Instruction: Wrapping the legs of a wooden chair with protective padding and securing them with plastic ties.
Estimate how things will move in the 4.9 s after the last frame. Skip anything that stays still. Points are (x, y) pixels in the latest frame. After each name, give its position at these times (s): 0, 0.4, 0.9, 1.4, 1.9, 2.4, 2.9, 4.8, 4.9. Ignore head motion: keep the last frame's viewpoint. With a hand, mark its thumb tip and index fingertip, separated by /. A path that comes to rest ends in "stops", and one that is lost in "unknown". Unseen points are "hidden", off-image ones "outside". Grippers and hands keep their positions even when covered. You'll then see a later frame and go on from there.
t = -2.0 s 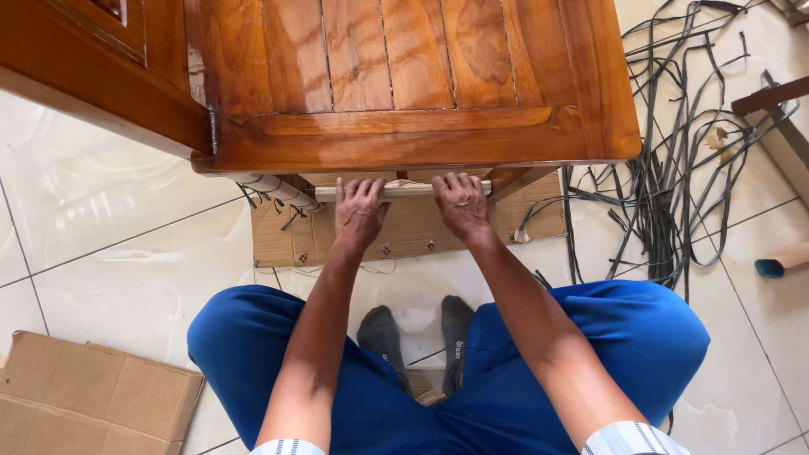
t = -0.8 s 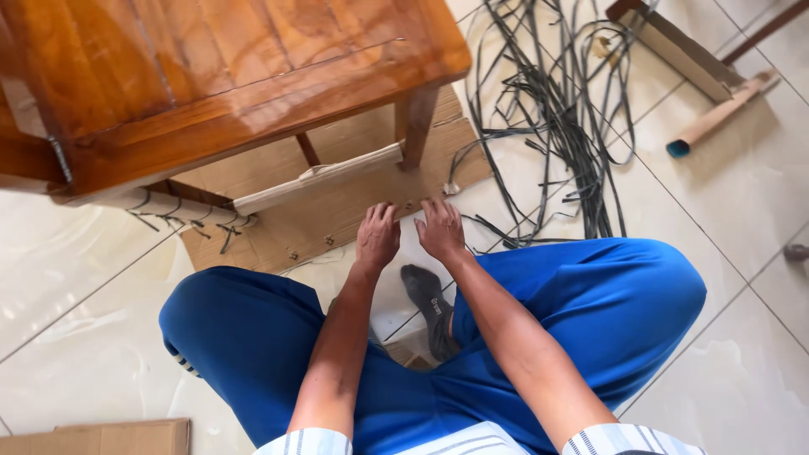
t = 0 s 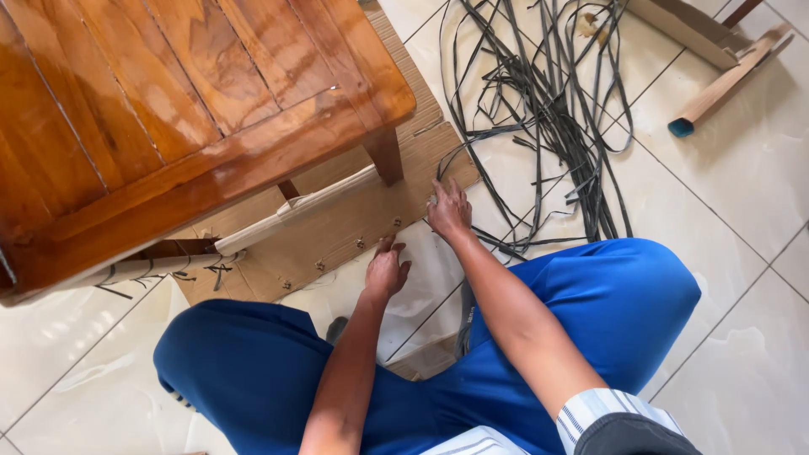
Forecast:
black plastic tie: hidden (449, 187) (434, 231) (419, 254) (415, 261) (418, 244) (400, 231) hidden hidden
left hand: (408, 265)/(403, 249) (408, 261)/(402, 248) (425, 237)/(424, 240) (411, 259)/(412, 255) (414, 275)/(416, 273) (367, 213)/(363, 190) (368, 196)/(363, 187) (331, 178)/(350, 163) (337, 178)/(353, 164)
right hand: (430, 205)/(434, 183) (448, 187)/(446, 182) (418, 270)/(422, 257) (411, 290)/(405, 284) (437, 233)/(427, 234) (414, 238)/(411, 245) (396, 215)/(393, 219) (377, 171)/(378, 181) (375, 166)/(375, 175)

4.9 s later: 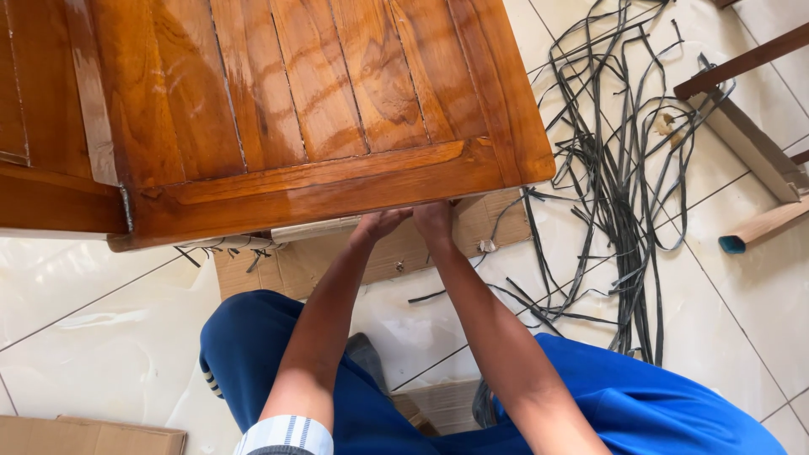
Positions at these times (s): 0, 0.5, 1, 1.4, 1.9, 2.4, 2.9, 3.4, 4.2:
black plastic tie: hidden hidden hidden (426, 218) (425, 217) (425, 226) (425, 243) (418, 225) (425, 217)
left hand: (383, 193)/(402, 183) (406, 207)/(411, 204) (410, 212)/(406, 214) (412, 209)/(407, 208) (407, 210)/(410, 206) (425, 219)/(410, 213) (426, 224)/(428, 217) stops
right hand: (427, 195)/(424, 203) (423, 187)/(420, 194) (440, 199)/(421, 204) (430, 234)/(434, 220) (420, 227)/(423, 217) (427, 239)/(425, 243) (427, 250)/(422, 234) (421, 236)/(418, 231) (431, 227)/(430, 224)

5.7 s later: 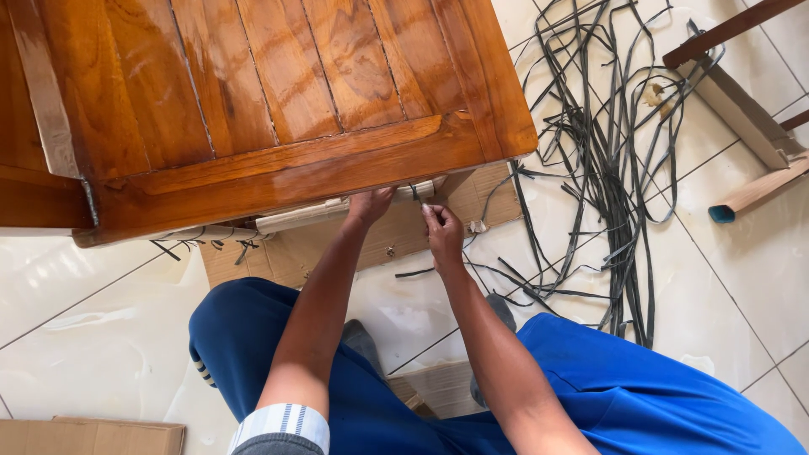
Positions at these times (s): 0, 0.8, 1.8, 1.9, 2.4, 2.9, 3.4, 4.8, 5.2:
left hand: (389, 183)/(390, 184) (399, 182)/(382, 188) (406, 199)/(397, 190) (406, 199)/(397, 190) (413, 199)/(400, 186) (410, 198)/(400, 191) (409, 194)/(399, 187) (408, 188)/(390, 193) (420, 199)/(400, 185)
right hand: (424, 208)/(423, 208) (424, 214)/(422, 214) (414, 196)/(414, 196) (414, 196)/(414, 197) (419, 194)/(421, 194) (411, 201)/(414, 195) (412, 199)/(412, 192) (415, 223)/(413, 230) (418, 230)/(416, 235)

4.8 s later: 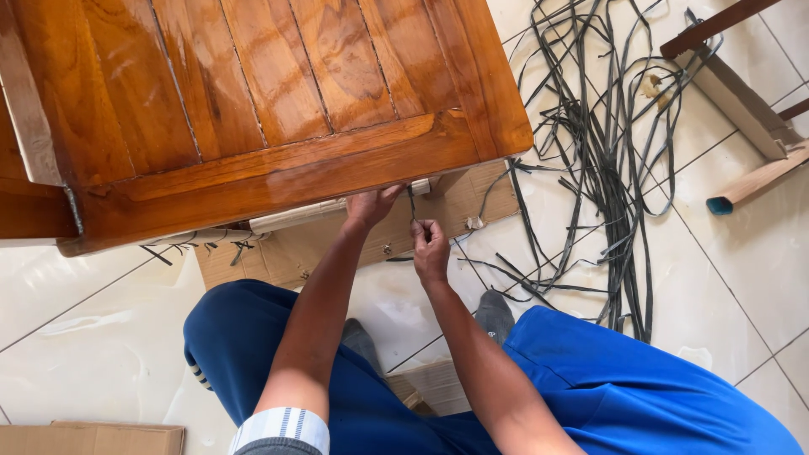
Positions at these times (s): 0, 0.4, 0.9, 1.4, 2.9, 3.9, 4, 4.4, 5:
black plastic tie: (404, 259) (404, 259) (404, 259) (404, 259) (345, 294) (322, 250) (323, 249) (304, 234) (295, 215)
left hand: (406, 186)/(389, 191) (419, 197)/(398, 183) (416, 195)/(407, 170) (418, 236)/(408, 232) (353, 236)/(351, 231) (342, 193)/(338, 180) (343, 192)/(336, 182) (339, 194)/(334, 189) (340, 203)/(337, 197)
right hand: (414, 222)/(413, 228) (417, 228)/(415, 233) (434, 282)/(428, 270) (444, 279)/(436, 264) (369, 277)/(365, 272) (353, 209)/(354, 206) (353, 209)/(354, 206) (348, 217)/(349, 214) (347, 186)/(344, 194)

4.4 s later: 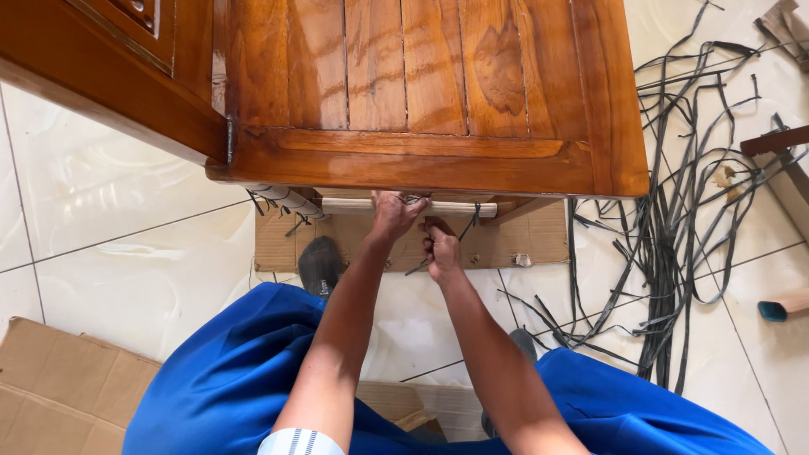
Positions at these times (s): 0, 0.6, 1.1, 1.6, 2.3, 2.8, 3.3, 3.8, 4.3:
black plastic tie: (422, 225) (428, 205) (430, 201) (426, 198) (425, 212) (422, 226) (416, 220) (427, 208) (420, 209)
right hand: (427, 224)/(428, 221) (439, 196)/(433, 202) (442, 181)/(438, 192) (443, 225)/(434, 222) (421, 227)/(418, 224) (421, 237)/(424, 230) (424, 228)/(421, 222) (430, 212)/(435, 207) (428, 214)/(428, 216)

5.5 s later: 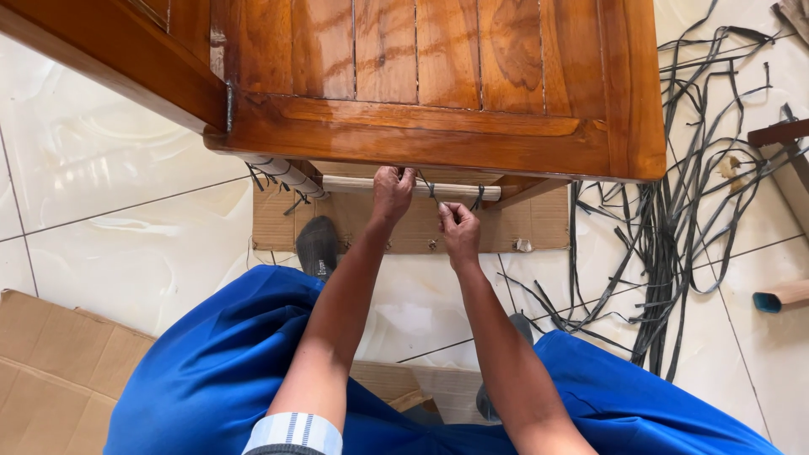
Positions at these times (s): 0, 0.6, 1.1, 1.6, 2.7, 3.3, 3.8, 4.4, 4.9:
black plastic tie: (430, 190) (430, 189) (430, 188) (434, 184) (433, 190) (433, 188) (437, 194) (437, 198) (442, 219)
left hand: (413, 167)/(410, 186) (421, 171)/(422, 176) (431, 177)/(429, 188) (431, 193)/(432, 186) (429, 193)/(432, 186) (428, 191)/(432, 188) (427, 189)/(430, 185) (428, 186)/(430, 181) (447, 198)/(441, 184)
right hand: (441, 207)/(438, 206) (444, 209)/(440, 205) (436, 196)/(434, 190) (437, 190)/(437, 191) (440, 189)/(434, 189) (438, 188)/(434, 187) (441, 203)/(439, 205) (440, 216)/(436, 219) (449, 248)/(443, 252)

